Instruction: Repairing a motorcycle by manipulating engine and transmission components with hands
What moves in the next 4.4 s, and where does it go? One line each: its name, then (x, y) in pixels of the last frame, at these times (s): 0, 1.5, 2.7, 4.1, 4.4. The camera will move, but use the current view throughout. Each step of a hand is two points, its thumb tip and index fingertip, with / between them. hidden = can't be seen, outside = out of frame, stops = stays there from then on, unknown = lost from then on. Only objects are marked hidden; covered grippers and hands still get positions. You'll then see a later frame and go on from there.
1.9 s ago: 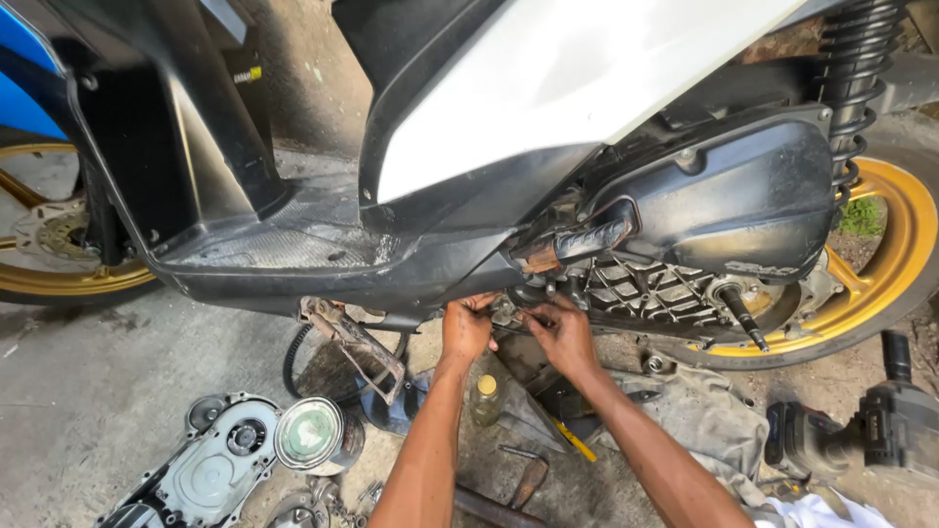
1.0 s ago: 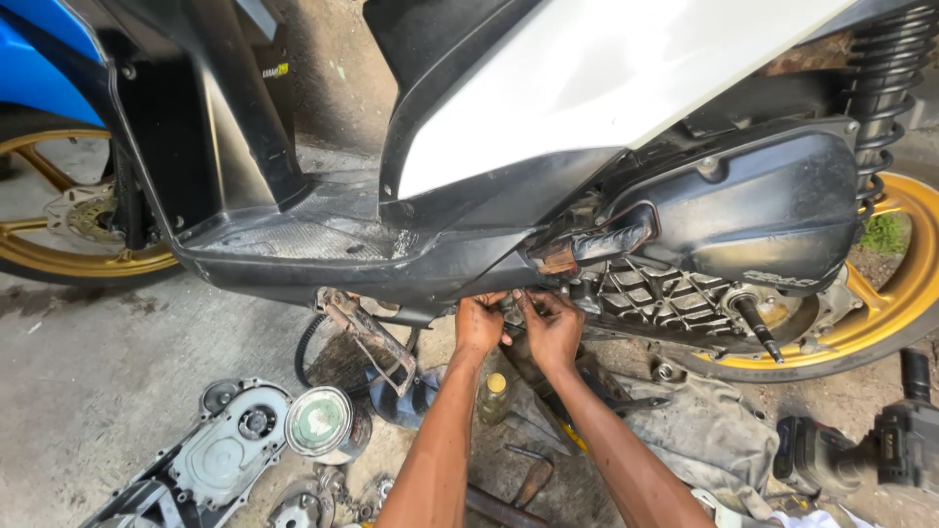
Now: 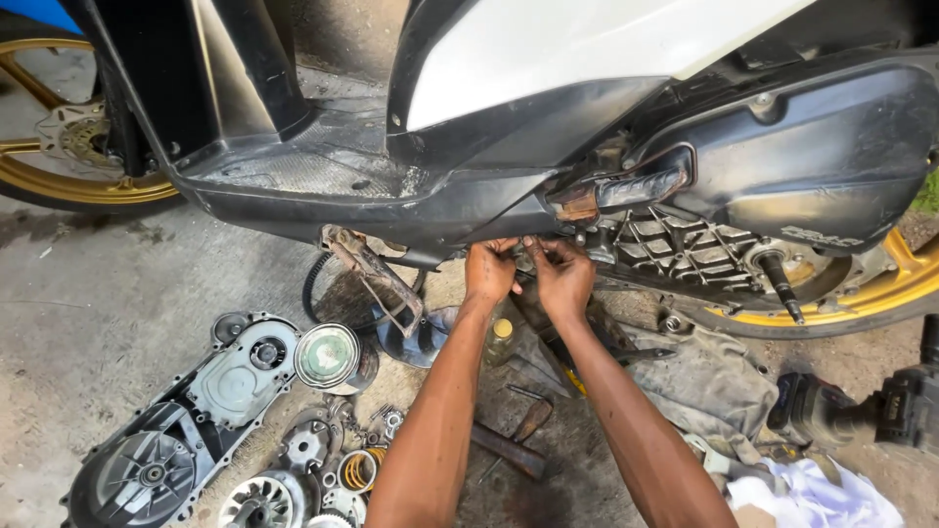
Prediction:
small metal scraper blade: (522, 243) (531, 249) (535, 253) (541, 260) (543, 262)
right hand: (526, 245)/(534, 244) (534, 252)/(544, 254) (537, 254)/(546, 256) (548, 267)/(557, 266) (547, 266)/(556, 265)

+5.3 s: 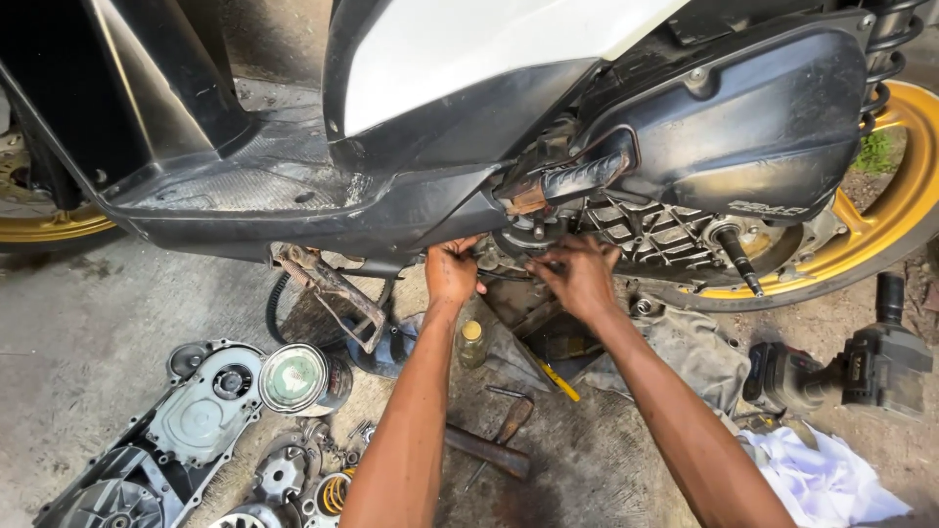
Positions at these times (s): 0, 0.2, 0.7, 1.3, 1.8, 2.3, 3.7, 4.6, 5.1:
small metal scraper blade: (528, 261) (508, 256) (514, 258) (548, 263) (578, 267) (603, 270) (617, 273) (649, 278) (636, 280)
right hand: (530, 268)/(536, 264) (513, 267)/(514, 260) (522, 266)/(524, 261) (552, 271)/(552, 269) (587, 276)/(586, 272) (613, 282)/(611, 276) (620, 282)/(620, 279) (658, 288)/(656, 285) (643, 289)/(643, 286)

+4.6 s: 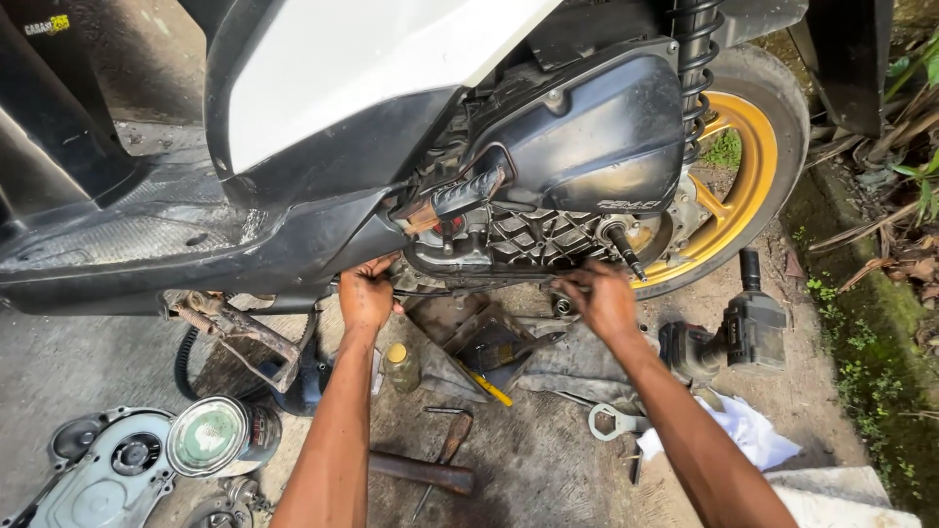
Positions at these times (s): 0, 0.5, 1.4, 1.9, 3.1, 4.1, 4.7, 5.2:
small metal scraper blade: (556, 279) (545, 282) (639, 281) (635, 278) (644, 282) hidden (527, 307) (504, 307)
left hand: (377, 281)/(399, 257) (378, 281)/(398, 257) (378, 279)/(399, 257) (378, 281)/(402, 258) (378, 283)/(398, 261) (378, 282)/(403, 259) (521, 308)/(512, 305) (496, 309)/(501, 305)
right hand: (565, 287)/(563, 284) (552, 290)/(552, 287) (632, 287)/(636, 283) (630, 287)/(635, 285) (638, 288)/(639, 283) (633, 279)/(638, 285) (522, 312)/(528, 306) (510, 313)/(512, 305)

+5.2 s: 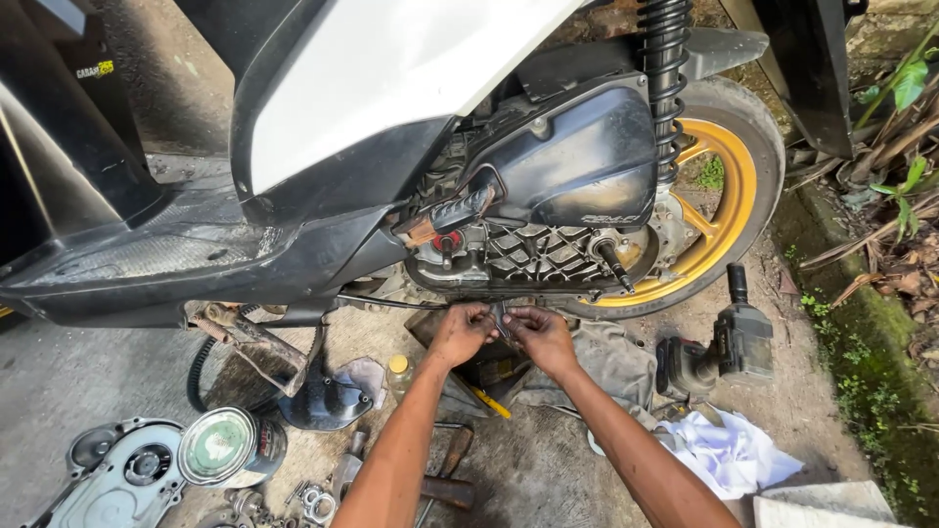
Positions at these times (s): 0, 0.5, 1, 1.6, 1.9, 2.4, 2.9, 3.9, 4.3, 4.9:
small metal scraper blade: (500, 318) (500, 323) (499, 325) (499, 317) (506, 323) (608, 299) (597, 295) (596, 293) (591, 300) (602, 293)
left hand: (492, 320)/(498, 316) (497, 315)/(497, 318) (498, 316)/(500, 321) (495, 319)/(493, 311) (507, 319)/(501, 311) (472, 299)/(471, 289) (462, 310)/(459, 285) stops
right hand: (505, 323)/(508, 316) (499, 324)/(506, 318) (496, 334)/(507, 325) (503, 329)/(508, 321) (504, 332)/(513, 320) (608, 300)/(612, 296) (594, 305)/(595, 303) (593, 308)/(593, 300) (595, 301)/(593, 310) (601, 299)/(608, 295)

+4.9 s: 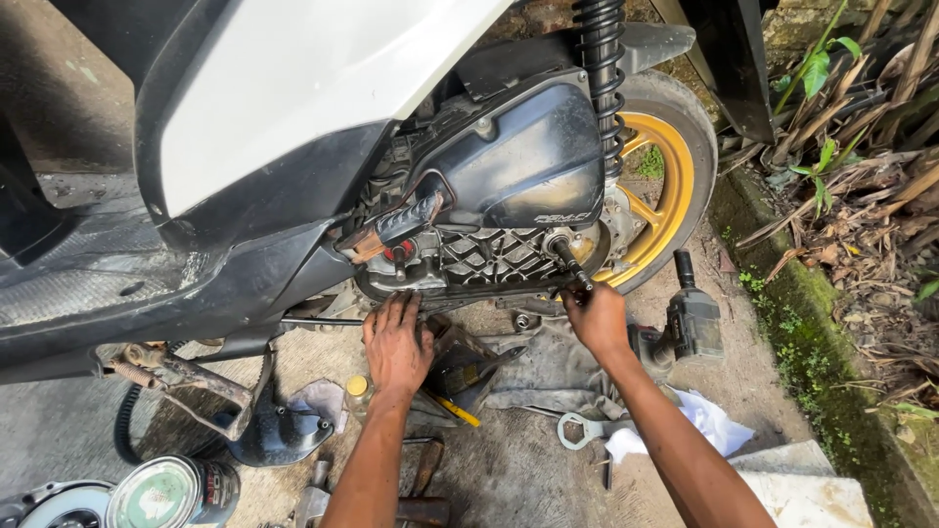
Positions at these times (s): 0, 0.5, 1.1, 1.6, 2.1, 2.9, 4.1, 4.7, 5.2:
right hand: (563, 300)/(569, 294) (550, 306)/(556, 300) (556, 303)/(552, 309) (553, 308)/(557, 302) (563, 304)/(565, 309) (558, 300)/(558, 291) (558, 293)/(557, 289) (565, 287)/(564, 278) (563, 303)/(560, 285)

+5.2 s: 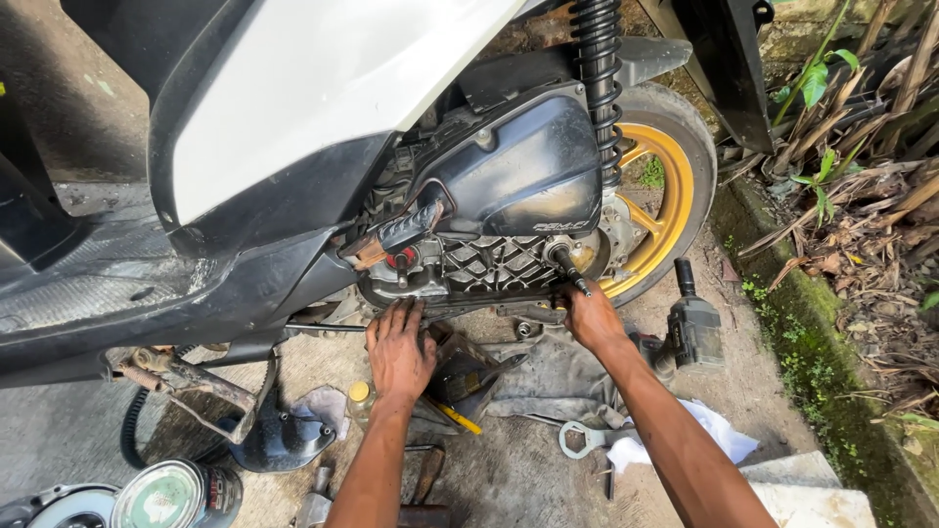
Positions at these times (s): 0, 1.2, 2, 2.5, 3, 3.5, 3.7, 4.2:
small metal scraper blade: (562, 292) (567, 296) (558, 307) (555, 304) (552, 301) (496, 336) stops
left hand: (427, 339)/(422, 302) (427, 340)/(421, 302) (425, 340)/(420, 302) (425, 338)/(421, 302) (432, 331)/(426, 302) (495, 337)/(495, 331) (485, 338)/(485, 342) (458, 343)/(464, 350)
right hand: (564, 312)/(561, 294) (566, 301)/(567, 298) (563, 307)/(559, 325) (557, 311)/(559, 313) (559, 299)/(553, 318) (503, 331)/(509, 348) (499, 337)/(505, 354) (502, 346)/(501, 343)

